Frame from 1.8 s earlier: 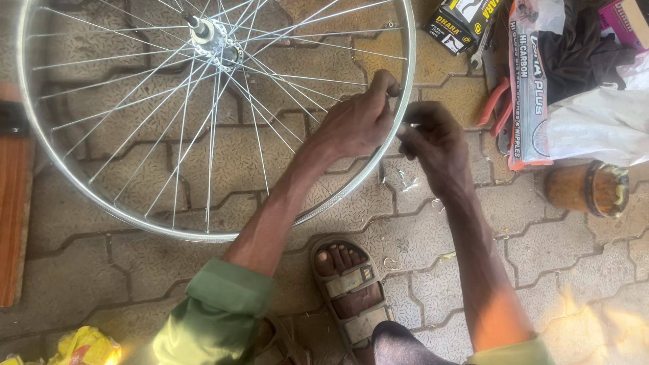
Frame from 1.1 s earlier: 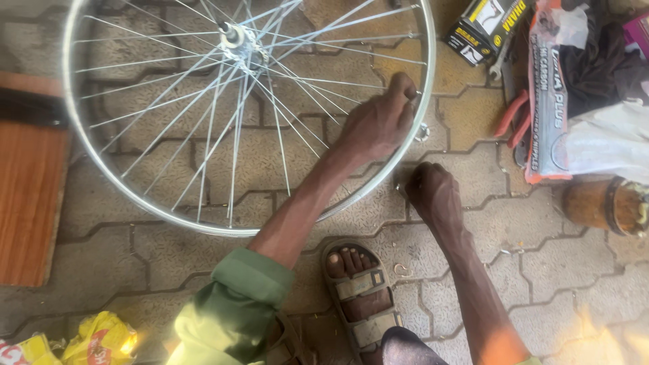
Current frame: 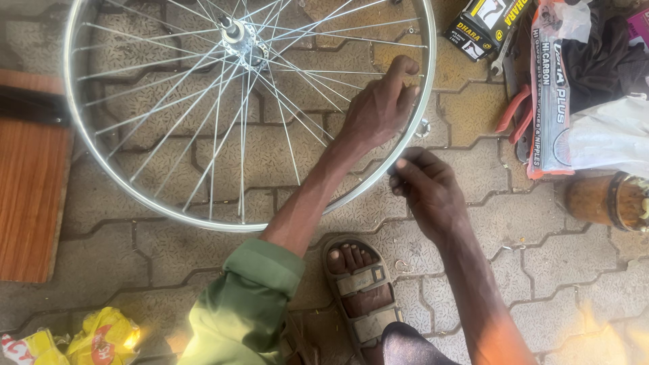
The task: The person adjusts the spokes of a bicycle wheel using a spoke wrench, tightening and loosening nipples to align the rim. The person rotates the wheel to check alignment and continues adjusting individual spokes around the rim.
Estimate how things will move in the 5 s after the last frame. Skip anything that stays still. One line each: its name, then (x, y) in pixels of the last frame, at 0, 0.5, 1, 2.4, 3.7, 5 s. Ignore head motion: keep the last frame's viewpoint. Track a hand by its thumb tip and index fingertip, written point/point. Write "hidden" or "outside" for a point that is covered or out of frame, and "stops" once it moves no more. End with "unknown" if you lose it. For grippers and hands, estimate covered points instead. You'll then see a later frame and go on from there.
left hand: (414, 84)/(412, 75) (382, 134)/(375, 141) (389, 129)/(397, 120) (395, 134)/(400, 115) (400, 134)/(404, 109) (402, 122)/(408, 105)
right hand: (402, 165)/(396, 162) (421, 140)/(418, 136) (425, 152)/(420, 140) (402, 154)/(410, 146) (413, 156)/(418, 145) (412, 141)/(410, 143)

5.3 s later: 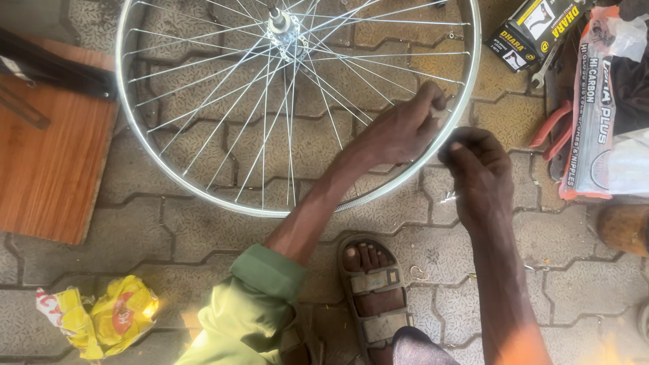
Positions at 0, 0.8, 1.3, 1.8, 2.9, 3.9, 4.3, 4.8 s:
silver spoked bicycle wheel: (294, 43) (297, 42) (296, 45) (294, 41) (292, 50) (285, 49) (285, 54) (285, 55)
left hand: (436, 121)/(440, 107) (314, 82)/(308, 80) (307, 73)/(314, 75) (348, 73)/(346, 55) (410, 152)/(413, 150) (409, 144)/(412, 129) (412, 144)/(415, 137) (409, 151)/(413, 144)
right hand: (453, 150)/(453, 140) (433, 151)/(434, 163) (431, 155)/(433, 169) (459, 118)/(456, 125) (464, 99)/(462, 104) (440, 155)/(444, 150) (437, 163)/(445, 158) (435, 164)/(443, 158)

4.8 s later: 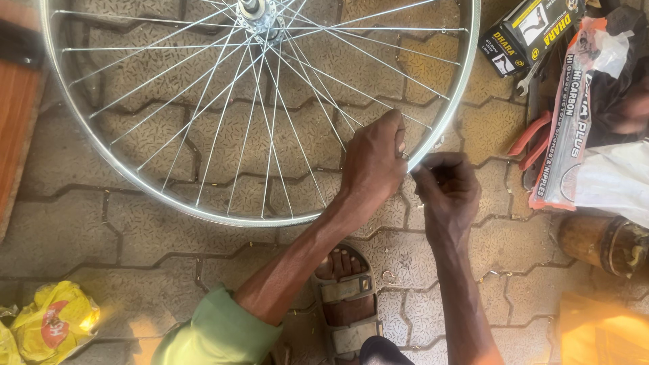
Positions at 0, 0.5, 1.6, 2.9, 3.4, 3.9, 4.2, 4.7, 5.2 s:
left hand: (391, 153)/(396, 147) (390, 153)/(397, 144) (390, 153)/(400, 138) (358, 126)/(323, 108) (373, 165)/(347, 167) (376, 154)/(359, 162) (373, 157)/(363, 156) (349, 133)/(347, 136) (373, 153)/(357, 167)
right hand: (416, 169)/(426, 164) (416, 163)/(426, 159) (420, 158)/(417, 170) (417, 163)/(415, 168) (415, 165)/(418, 166) (434, 145)/(433, 147) (432, 149)/(430, 149) (433, 146)/(430, 152) (433, 150)/(433, 145)

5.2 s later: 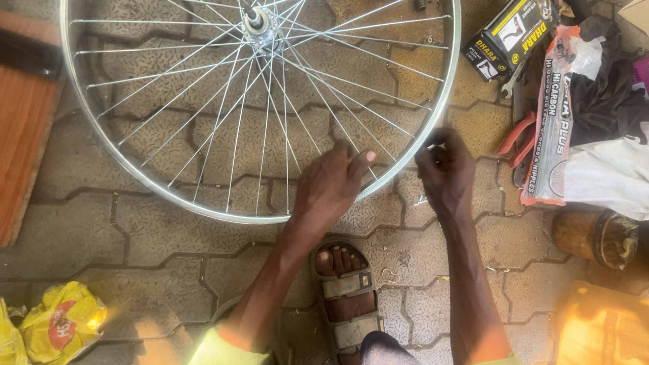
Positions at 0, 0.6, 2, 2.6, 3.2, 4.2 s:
left hand: (368, 153)/(354, 168) (385, 173)/(372, 166) (397, 140)/(383, 145) (398, 145)/(383, 151) (385, 130)/(379, 142) (367, 158)/(350, 131)
right hand: (426, 150)/(426, 145) (425, 144)/(426, 142) (411, 171)/(413, 164) (406, 172)/(414, 168) (406, 174)/(408, 170) (392, 172)/(395, 174)

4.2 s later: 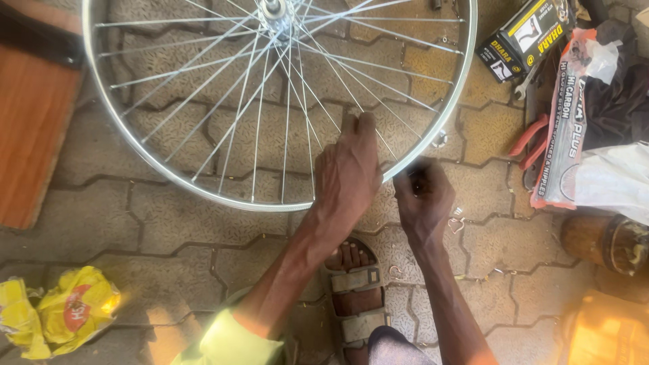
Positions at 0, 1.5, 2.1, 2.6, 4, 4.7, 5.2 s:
silver spoked bicycle wheel: (279, 28) (280, 22) (279, 24) (279, 26) (278, 23) (280, 19) (279, 14)
left hand: (379, 155)/(363, 128) (361, 192)/(374, 158) (362, 193)/(376, 164) (362, 193)/(376, 164) (363, 191)/(374, 159) (391, 164)/(388, 157) (337, 150)/(318, 128)
right hand: (403, 170)/(406, 172) (417, 157)/(420, 153) (418, 155)/(416, 158) (419, 154)/(415, 161) (419, 154)/(416, 160) (418, 144)/(442, 130) (390, 164)/(392, 160)

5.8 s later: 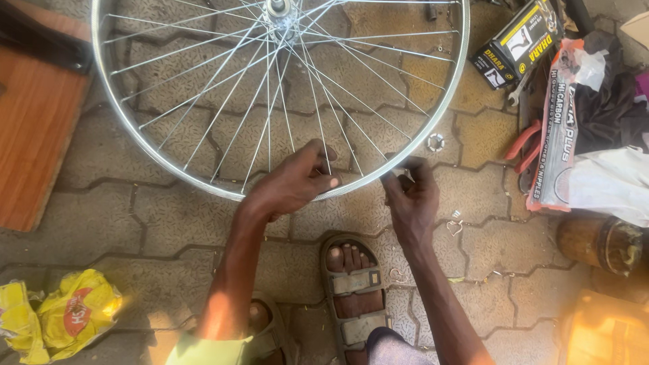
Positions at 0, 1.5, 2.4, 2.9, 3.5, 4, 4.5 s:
left hand: (340, 179)/(335, 162) (371, 181)/(366, 176) (333, 146)/(327, 149) (335, 163)/(321, 146) (366, 182)/(367, 173) (370, 183)/(366, 178) (373, 178)/(366, 174)
right hand: (388, 174)/(395, 167) (423, 147)/(435, 136) (432, 125)/(435, 121) (444, 117)/(452, 102) (419, 144)/(422, 145) (422, 143)/(421, 147) (417, 148)/(425, 142)

